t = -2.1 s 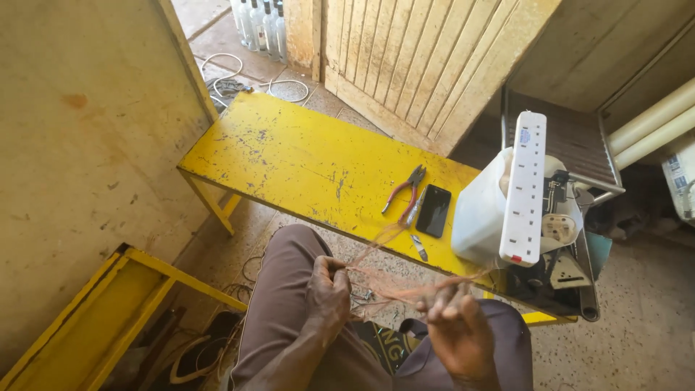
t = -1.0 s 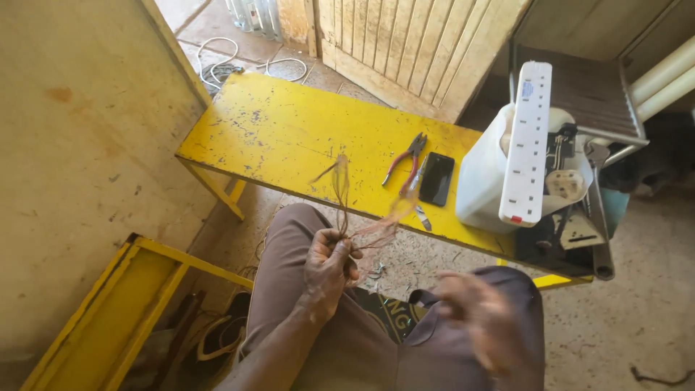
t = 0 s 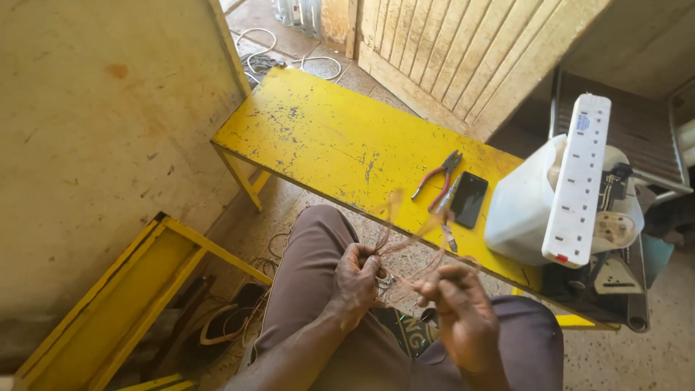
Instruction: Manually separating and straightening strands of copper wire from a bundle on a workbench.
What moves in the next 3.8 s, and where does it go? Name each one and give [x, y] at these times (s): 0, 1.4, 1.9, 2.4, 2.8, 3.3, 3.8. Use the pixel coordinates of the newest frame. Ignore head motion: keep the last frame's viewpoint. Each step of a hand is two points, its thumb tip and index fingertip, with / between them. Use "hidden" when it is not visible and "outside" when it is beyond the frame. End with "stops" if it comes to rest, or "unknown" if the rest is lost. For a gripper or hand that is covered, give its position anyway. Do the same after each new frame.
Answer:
bundle of copper wire strands: [393, 258] [418, 283] [406, 266] [402, 263] [401, 262] [404, 269] [410, 274]
left hand: [377, 256]/[378, 256] [412, 296]/[409, 296] [402, 268]/[399, 273] [398, 267]/[394, 271] [403, 273]/[393, 272] [398, 278]/[399, 272] [401, 281]/[398, 275]
right hand: [446, 288]/[439, 279] [445, 198]/[452, 176] [498, 265]/[538, 240] [404, 271]/[407, 253] [403, 272]/[404, 263] [404, 273]/[402, 262] [409, 278]/[411, 271]

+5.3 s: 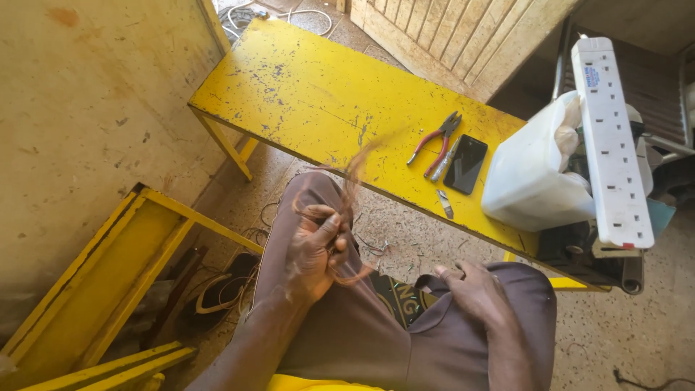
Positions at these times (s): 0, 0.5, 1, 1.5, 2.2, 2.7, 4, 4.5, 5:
bundle of copper wire strands: [345, 215] [390, 240] [391, 255] [397, 258] [384, 254] [378, 255] [418, 269] [427, 295] [413, 279]
left hand: [336, 220]/[331, 217] [383, 248]/[379, 243] [389, 253]/[385, 247] [389, 247]/[385, 241] [374, 237]/[366, 233] [374, 236]/[370, 232] [413, 285]/[408, 282] [421, 306]/[417, 307] [405, 280]/[410, 280]
right hand: [437, 265]/[457, 258] [397, 257]/[392, 245] [420, 247]/[404, 235] [432, 236]/[416, 235] [396, 272]/[407, 238] [382, 281]/[379, 261] [409, 260]/[406, 249] [447, 224]/[431, 242] [458, 221]/[433, 216]

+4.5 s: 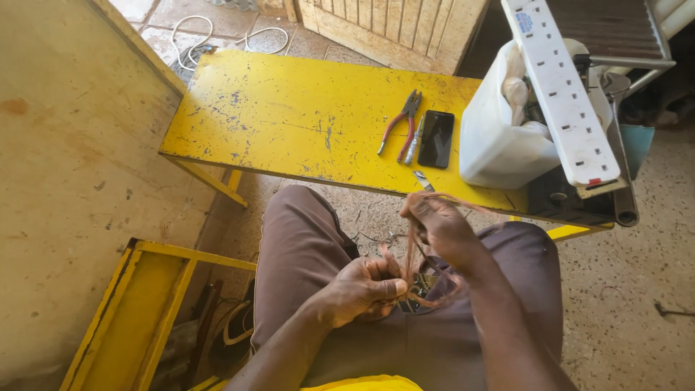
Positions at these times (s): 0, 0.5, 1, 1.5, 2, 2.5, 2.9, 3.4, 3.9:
bundle of copper wire strands: [410, 274] [393, 262] [378, 235] [368, 233] [378, 242] [385, 243] [384, 235] [403, 232] [389, 234]
left hand: [406, 285]/[403, 288] [385, 264]/[391, 263] [381, 234]/[389, 230] [371, 234]/[375, 226] [376, 249]/[384, 244] [376, 244]/[382, 235] [376, 232]/[380, 221] [358, 244]/[340, 249] [351, 238]/[350, 259]
right hand: [414, 200]/[403, 222] [418, 194]/[402, 196] [373, 239]/[373, 237] [372, 238]/[370, 235] [376, 241]/[382, 242] [377, 248]/[376, 246] [377, 244]/[370, 244] [417, 237]/[411, 234] [395, 242]/[391, 241]

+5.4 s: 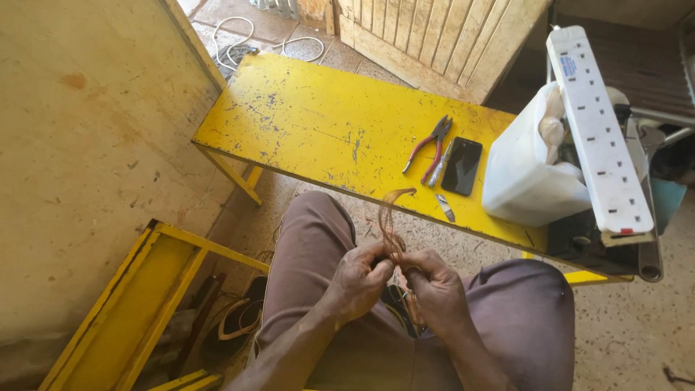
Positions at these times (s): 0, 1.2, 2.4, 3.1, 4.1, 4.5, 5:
bundle of copper wire strands: [395, 252] [398, 251] [420, 258] [413, 258] [403, 257] [395, 263] [388, 258]
left hand: [389, 261]/[386, 272] [394, 253]/[393, 258] [386, 271]/[387, 275] [405, 263]/[410, 262] [406, 265]/[404, 259] [396, 260]/[391, 261] [388, 259]/[384, 254]
right hand: [402, 266]/[393, 258] [403, 250]/[398, 247] [430, 250]/[434, 247] [423, 249]/[426, 245] [409, 257]/[409, 255] [411, 255]/[411, 249] [422, 251]/[418, 247]

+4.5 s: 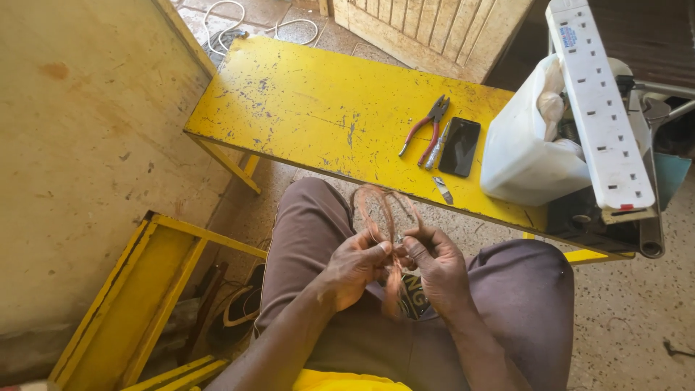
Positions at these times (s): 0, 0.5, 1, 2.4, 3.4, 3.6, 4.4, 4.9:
bundle of copper wire strands: [391, 248] [384, 243] [406, 254] [396, 246] [401, 243] [400, 237] [397, 245] [393, 253]
left hand: [392, 245]/[387, 246] [384, 244]/[380, 239] [400, 266]/[405, 259] [397, 251]/[398, 254] [400, 247]/[392, 237] [399, 252]/[404, 228] [398, 243]/[399, 243] [398, 252]/[397, 249]
right hand: [407, 240]/[407, 234] [417, 235]/[414, 231] [449, 222]/[431, 214] [396, 250]/[393, 238] [410, 231]/[411, 226] [408, 235]/[410, 232] [406, 245]/[402, 236] [400, 260]/[393, 250]

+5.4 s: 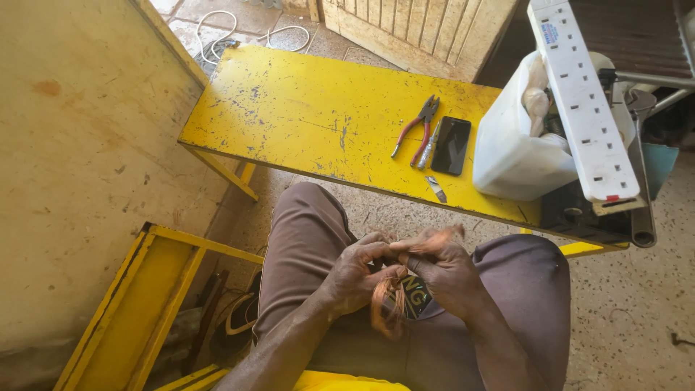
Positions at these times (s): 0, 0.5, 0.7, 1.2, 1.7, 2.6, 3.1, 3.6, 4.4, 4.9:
bundle of copper wire strands: [397, 269] [398, 256] [390, 244] [373, 243] [396, 245] [395, 239] [401, 245] [385, 247] [394, 249] [403, 250]
left hand: [404, 269]/[405, 262] [400, 258]/[399, 248] [392, 242]/[386, 249] [373, 231]/[377, 236] [357, 227]/[356, 242] [390, 250]/[394, 240] [402, 247]/[401, 242] [398, 243]/[386, 240] [405, 253]/[390, 232] [407, 275]/[396, 270]
right hand: [394, 254]/[384, 247] [405, 243]/[391, 244] [404, 234]/[389, 234] [382, 243]/[376, 234] [403, 243]/[405, 237] [404, 244]/[404, 238] [399, 249]/[402, 243] [397, 243]/[389, 239] [400, 242]/[406, 235] [403, 237]/[409, 232]

